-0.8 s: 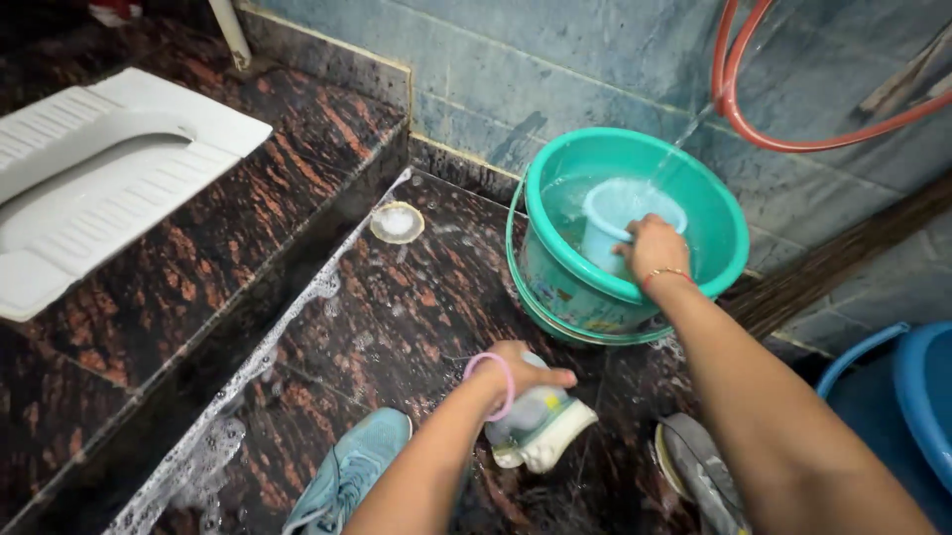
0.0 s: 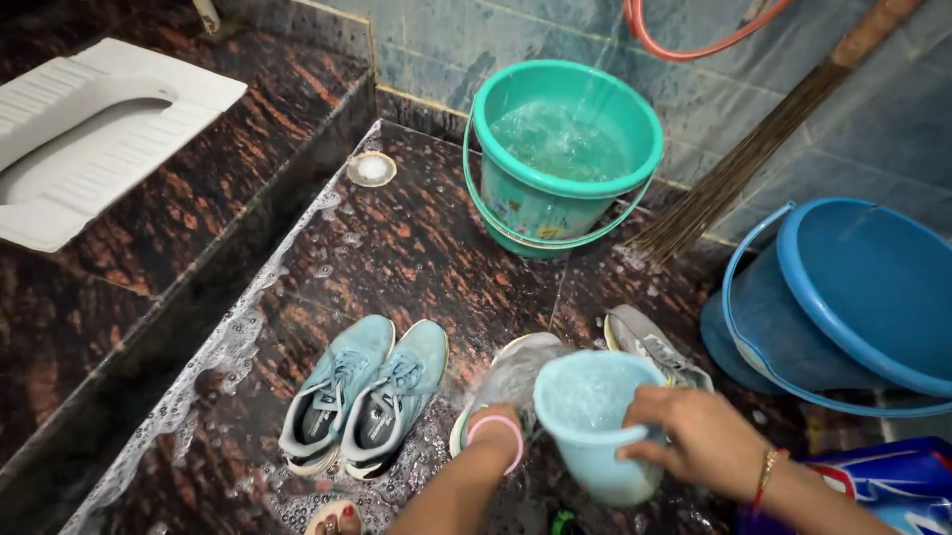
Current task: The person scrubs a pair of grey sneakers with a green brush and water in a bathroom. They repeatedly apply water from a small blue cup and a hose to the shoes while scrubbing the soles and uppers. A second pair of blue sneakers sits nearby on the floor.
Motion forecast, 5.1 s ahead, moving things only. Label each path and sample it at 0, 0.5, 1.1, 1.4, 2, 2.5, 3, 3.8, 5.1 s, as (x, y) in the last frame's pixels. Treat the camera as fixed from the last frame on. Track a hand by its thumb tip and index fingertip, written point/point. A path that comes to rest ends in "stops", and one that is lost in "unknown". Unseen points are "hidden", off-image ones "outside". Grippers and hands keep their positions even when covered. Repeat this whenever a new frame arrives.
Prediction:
grey sneaker: (506, 389) (502, 394) (538, 399) (530, 385) (563, 404) (607, 212) (466, 117) (456, 124) (544, 214)
light blue plastic mug: (599, 424) (614, 435) (629, 429) (619, 449) (775, 494) (879, 330) (668, 118) (571, 144) (649, 311)
left hand: (510, 433)/(504, 425) (509, 374)/(513, 383) (554, 381)/(539, 388) (557, 393)/(540, 383) (562, 368)/(544, 386) (568, 198)/(599, 206) (428, 95)/(479, 79) (413, 124)/(447, 116) (559, 280)/(553, 266)
right hand: (625, 455)/(626, 428) (648, 481)/(642, 456) (637, 463)/(631, 438) (604, 469)/(603, 437) (718, 476)/(718, 426) (900, 282)/(912, 266) (731, 108)/(718, 128) (559, 167)/(570, 161) (634, 280)/(666, 243)

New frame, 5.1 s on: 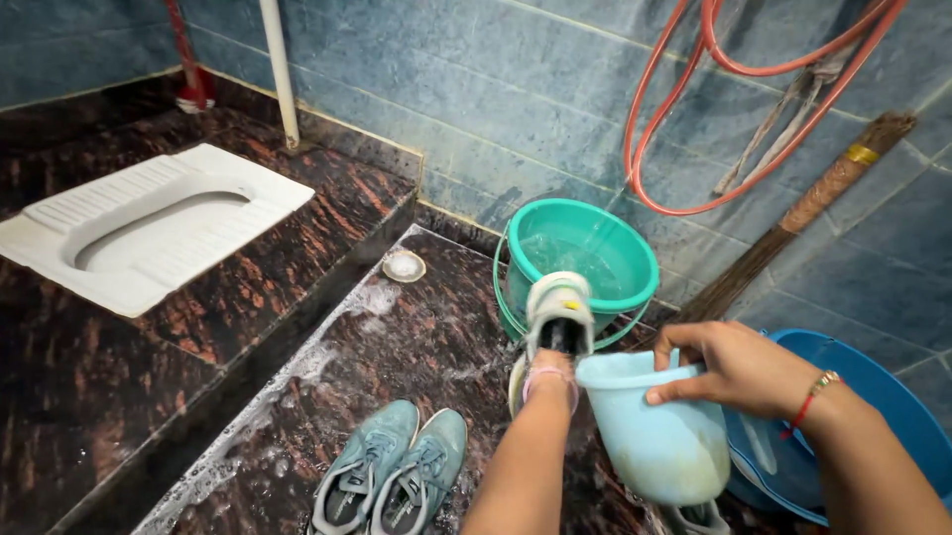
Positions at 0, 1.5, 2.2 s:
grey sneaker: (553, 330) (535, 452) (584, 352)
light blue plastic mug: (654, 425) (648, 387) (763, 314)
left hand: (566, 391)/(560, 377) (583, 397)/(600, 369) (553, 318)/(551, 329)
right hand: (642, 399)/(664, 371) (692, 316)/(661, 327) (802, 351)/(775, 344)

